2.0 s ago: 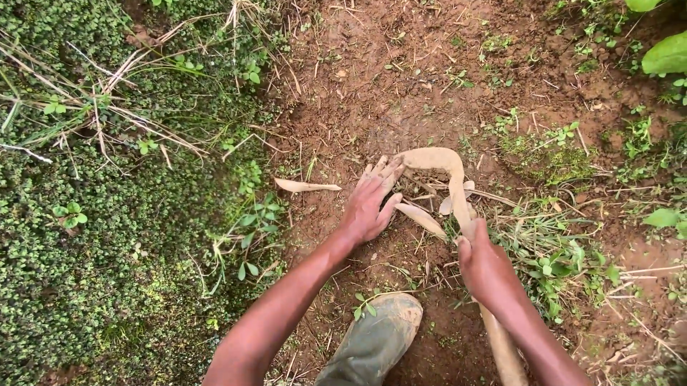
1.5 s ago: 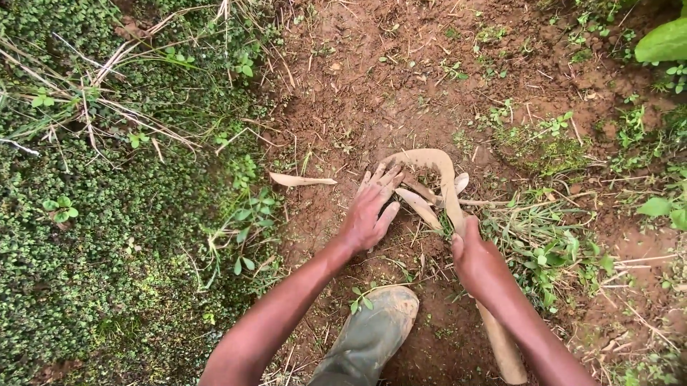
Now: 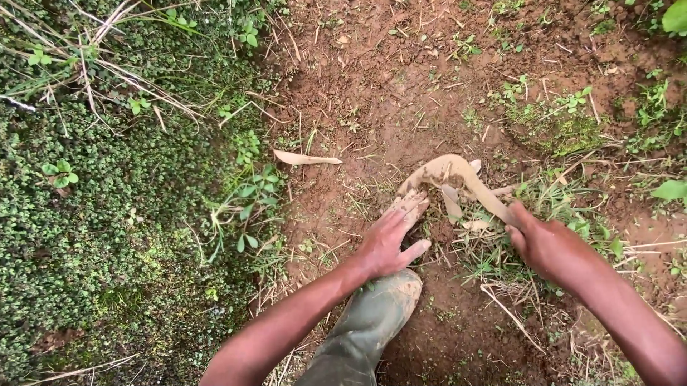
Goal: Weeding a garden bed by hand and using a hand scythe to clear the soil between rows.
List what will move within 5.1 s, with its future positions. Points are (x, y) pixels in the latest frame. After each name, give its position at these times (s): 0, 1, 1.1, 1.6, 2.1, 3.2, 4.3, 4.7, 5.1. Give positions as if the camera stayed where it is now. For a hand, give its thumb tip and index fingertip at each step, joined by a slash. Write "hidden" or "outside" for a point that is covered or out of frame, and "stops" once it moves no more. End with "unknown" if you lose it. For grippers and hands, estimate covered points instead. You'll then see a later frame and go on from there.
hand sickle with wooden handle: (502, 212) (612, 282) (616, 287) (635, 298) (641, 286) outside (684, 345) (672, 346) (676, 370)
left hand: (429, 242)/(424, 202) (359, 159)/(360, 166) (360, 162)/(359, 166) (359, 137)/(345, 118) (361, 136)/(359, 139) (321, 135)/(317, 151) (313, 128)/(311, 146) (319, 127)/(322, 143) (323, 139)/(324, 150)
right hand: (509, 225)/(507, 216) (588, 302)/(594, 307) (592, 312)/(597, 314) (605, 323)/(615, 321) (613, 314)/(615, 308) (678, 352)/outside unknown

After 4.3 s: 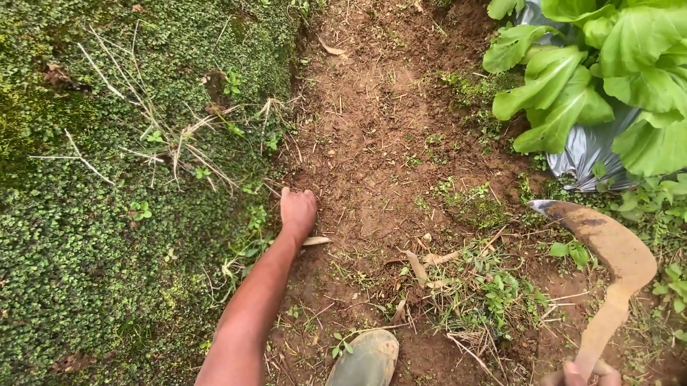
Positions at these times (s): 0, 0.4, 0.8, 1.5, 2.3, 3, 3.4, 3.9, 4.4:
hand sickle with wooden handle: (581, 335) (578, 342) (574, 342) (568, 341) (592, 349) (513, 358) (499, 358) (489, 348) (492, 345)
pile of pulled weeds and dry leaves: (480, 292) (480, 292) (480, 292) (480, 292) (468, 285) (488, 285) (486, 285) (477, 273) (475, 274)
left hand: (306, 204)/(304, 217) (309, 206)/(310, 218) (313, 213)/(314, 221) (339, 242)/(342, 245) (397, 301)/(390, 255) (480, 311)/(440, 272) (477, 278)/(474, 249) (443, 275)/(439, 256) (481, 361)/(442, 290)

